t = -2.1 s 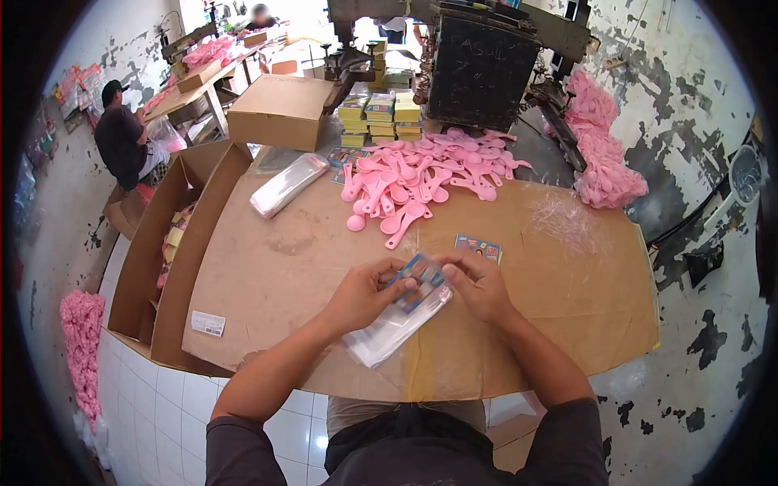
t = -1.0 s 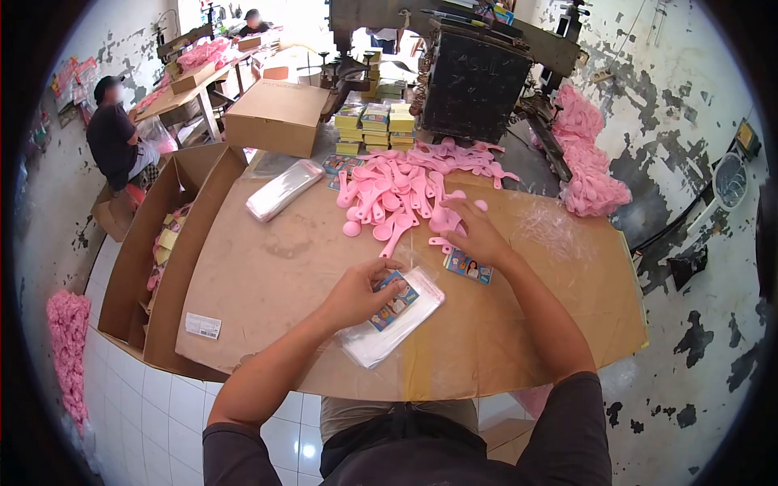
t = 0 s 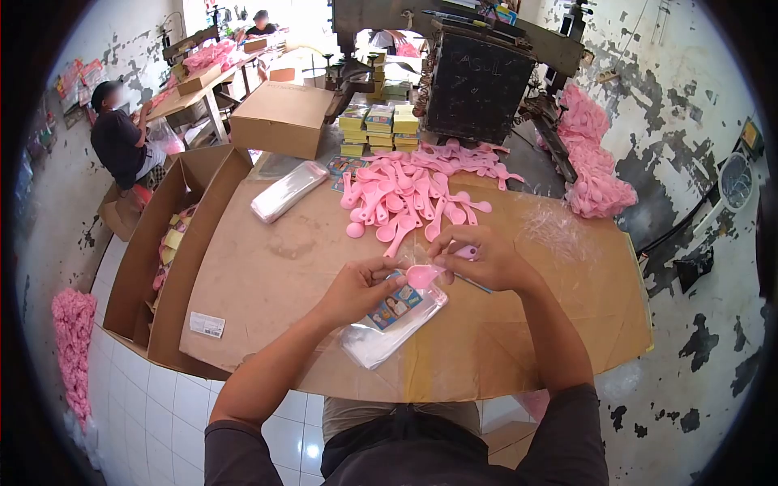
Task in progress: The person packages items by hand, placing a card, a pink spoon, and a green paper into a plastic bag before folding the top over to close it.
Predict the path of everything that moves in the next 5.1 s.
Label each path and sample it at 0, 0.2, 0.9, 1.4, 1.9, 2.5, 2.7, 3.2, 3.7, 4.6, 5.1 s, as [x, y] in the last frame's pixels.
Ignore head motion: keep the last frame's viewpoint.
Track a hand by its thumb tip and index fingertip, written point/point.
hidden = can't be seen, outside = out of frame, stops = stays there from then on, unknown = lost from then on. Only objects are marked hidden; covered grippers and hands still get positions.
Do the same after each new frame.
blue picture card with green back: [394, 303] [387, 317] [398, 320] [408, 323] [409, 329] [410, 312] [411, 311] [417, 304] [419, 308] [326, 199] hidden
clear plastic bag: [391, 304] [393, 311] [411, 282] [408, 310] [409, 318] [410, 303] [411, 302] [417, 296] [419, 303] [318, 196] hidden
pink plastic spoon: [435, 270] [415, 291] [415, 277] [402, 294] [402, 301] [400, 283] [402, 282] [408, 275] [415, 280] [278, 197] hidden
left hand: [403, 281]/[408, 271] [409, 285]/[417, 276] [397, 290]/[406, 255] [402, 280]/[410, 254] [407, 291]/[415, 263] [400, 270]/[405, 250] [401, 272]/[406, 253] [397, 271]/[407, 260] [398, 277]/[408, 268] [297, 208]/[306, 199] [405, 293]/[394, 267]
right hand: [442, 264]/[435, 258] [423, 252]/[405, 235] [426, 264]/[428, 257] [423, 258]/[422, 246] [469, 236]/[470, 234] [506, 256]/[502, 237] [423, 288]/[416, 269] [435, 271]/[428, 264] [439, 278]/[430, 272] [475, 252]/[473, 234] [474, 262]/[473, 248]

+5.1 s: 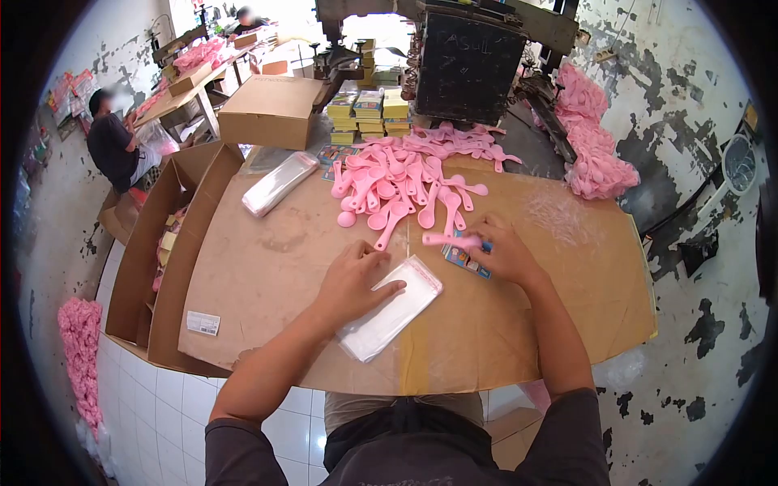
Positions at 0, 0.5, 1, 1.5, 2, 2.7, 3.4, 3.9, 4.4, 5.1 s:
blue picture card with green back: [467, 258] [472, 249] [446, 259] [424, 272] [387, 294] [382, 300] [371, 309] [356, 298] [338, 309] [368, 302]
clear plastic bag: [391, 309] [391, 308] [385, 296] [391, 299] [388, 303] [388, 305] [382, 309] [408, 266] [393, 287] [397, 288]
pink plastic spoon: [455, 241] [464, 225] [464, 225] [464, 225] [464, 225] [424, 234] [383, 306] [395, 251] hidden hidden
left hand: [398, 282]/[386, 256] [391, 274]/[385, 263] [392, 266]/[389, 249] [405, 282]/[403, 254] [402, 276]/[404, 257] [400, 272]/[406, 259] [396, 268]/[406, 259] [387, 273]/[393, 233] [392, 266]/[399, 240] [397, 272]/[400, 242]
right hand: [470, 248]/[468, 233] [482, 251]/[484, 240] [452, 257]/[449, 244] [440, 265]/[435, 251] [437, 256]/[432, 250] [432, 218]/[432, 187] [412, 257]/[399, 251] [414, 232]/[409, 220] [416, 233]/[414, 217] [459, 216]/[463, 218]

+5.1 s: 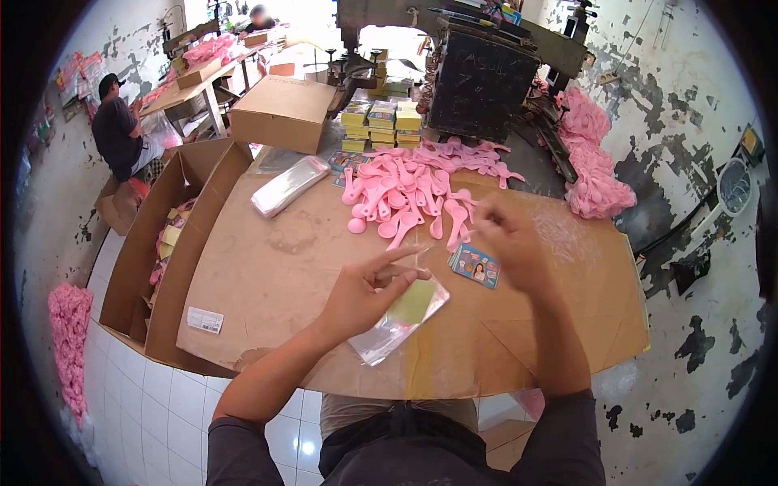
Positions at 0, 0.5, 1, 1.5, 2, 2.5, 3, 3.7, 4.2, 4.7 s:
blue picture card with green back: [412, 300] [408, 296] [417, 290] [419, 290] [422, 294] [417, 282] [228, 159] hidden hidden hidden
clear plastic bag: [411, 294] [408, 289] [418, 285] [419, 288] [422, 294] [416, 285] [233, 157] hidden hidden hidden
pink plastic spoon: hidden hidden hidden [423, 321] [426, 325] [422, 313] [263, 135] hidden hidden hidden
blue picture card with green back: [475, 265] [475, 265] [475, 265] [475, 265] [475, 265] [475, 265] [475, 265] [496, 241] [446, 284] [454, 276]
clear plastic bag: hidden hidden hidden hidden hidden hidden [396, 315] [396, 315] [387, 319] [383, 290]
left hand: [414, 279]/[416, 250] [402, 261]/[402, 237] [403, 262]/[405, 242] [402, 264]/[408, 253] [403, 269]/[410, 263] [396, 260]/[403, 248] [225, 195]/[241, 171] [403, 286]/[398, 268] [401, 288]/[401, 279] [382, 253]/[381, 242]
right hand: [475, 229]/[479, 231] [560, 239]/[562, 217] [430, 273]/[422, 252] [441, 264]/[432, 256] [443, 270]/[434, 264] [436, 285]/[425, 263] [482, 245]/[482, 231] [486, 251]/[483, 239] [439, 297]/[428, 277] [444, 285]/[433, 268]

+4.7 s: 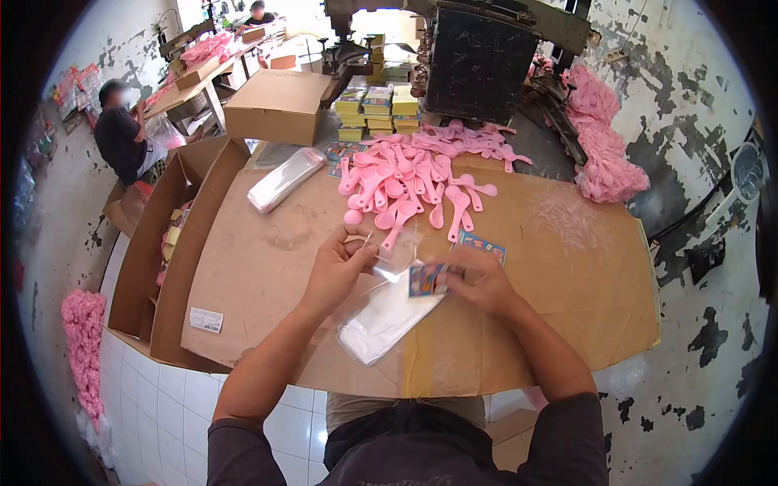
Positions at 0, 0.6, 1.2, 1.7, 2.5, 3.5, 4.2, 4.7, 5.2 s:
blue picture card with green back: [435, 279] [430, 282] [395, 293] [393, 293] [380, 319] [401, 315] [395, 298] [403, 287] [411, 285]
clear plastic bag: [379, 286] [392, 305] [391, 299] [393, 297] [386, 317] [414, 297] [408, 282] [409, 276] [417, 278]
pink plastic spoon: [458, 213] [458, 213] [455, 226] [436, 227] [384, 319] hidden hidden hidden hidden
left hand: [375, 246]/[374, 236] [411, 283]/[410, 252] [402, 270]/[406, 252] [399, 267]/[403, 250] [400, 270]/[415, 256] [417, 275]/[418, 241] [402, 261]/[409, 236] [396, 249]/[402, 234] [403, 260]/[410, 243]
right hand: [442, 279]/[430, 261] [444, 273]/[436, 256] [457, 236]/[445, 223] [441, 224]/[446, 184] [421, 273]/[408, 264] [429, 251]/[424, 238] [555, 211]/[549, 211] [495, 243]/[492, 217] [431, 256]/[423, 244]

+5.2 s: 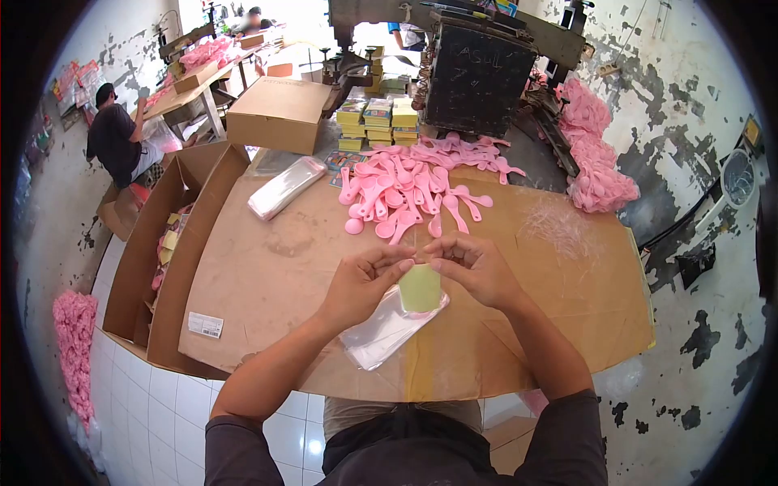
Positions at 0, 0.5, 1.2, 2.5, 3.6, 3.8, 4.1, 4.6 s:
blue picture card with green back: hidden hidden hidden [479, 260] [458, 259] [459, 262] [443, 279] [405, 297]
left hand: [407, 266]/[413, 251] [404, 271]/[415, 257] [403, 266]/[413, 252] [407, 294]/[399, 274] [409, 276]/[407, 259] [412, 278]/[410, 257] stops
right hand: [434, 263]/[426, 252] [445, 261]/[434, 257] [442, 271]/[433, 249] [488, 254]/[490, 246] [464, 256]/[464, 242] [463, 261]/[464, 247] [456, 274]/[452, 259] [442, 284]/[431, 281]

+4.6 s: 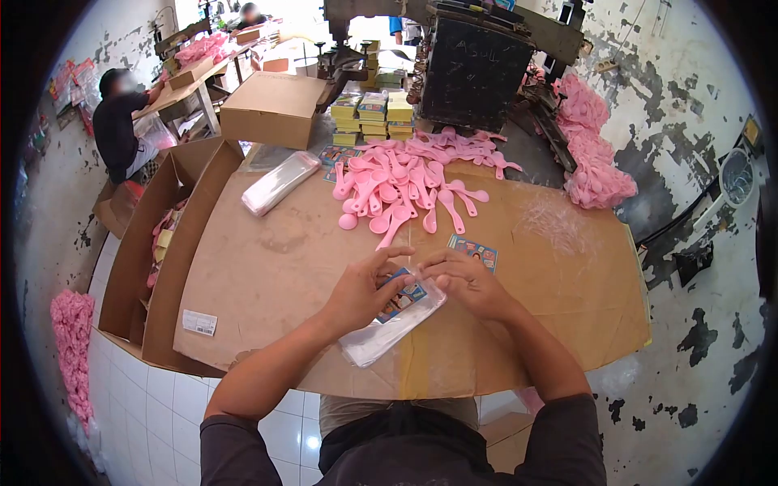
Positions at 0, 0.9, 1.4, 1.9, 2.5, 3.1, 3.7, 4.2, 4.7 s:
blue picture card with green back: [399, 294] [397, 289] [398, 302] [403, 304] [411, 309] [414, 306] [409, 290] [417, 286] [421, 293]
clear plastic bag: [390, 305] [390, 297] [394, 306] [397, 262] [408, 299] [412, 297] [409, 284] [417, 286] [421, 294]
pink plastic spoon: [451, 209] [446, 226] [413, 260] hidden hidden hidden hidden [413, 315] [420, 326]
left hand: [407, 280]/[410, 254] [404, 269]/[406, 249] [405, 267]/[413, 261] [396, 265]/[405, 235] [401, 272]/[405, 241] [405, 278]/[410, 248] [394, 255]/[398, 236] [399, 262]/[405, 250] [388, 255]/[407, 258]
right hand: [437, 281]/[425, 277] [449, 209]/[449, 184] [425, 242]/[424, 214] [434, 261]/[429, 252] [424, 243]/[423, 229] [472, 218]/[475, 222] [488, 242]/[483, 220] [437, 261]/[428, 251] [449, 266]/[439, 263]

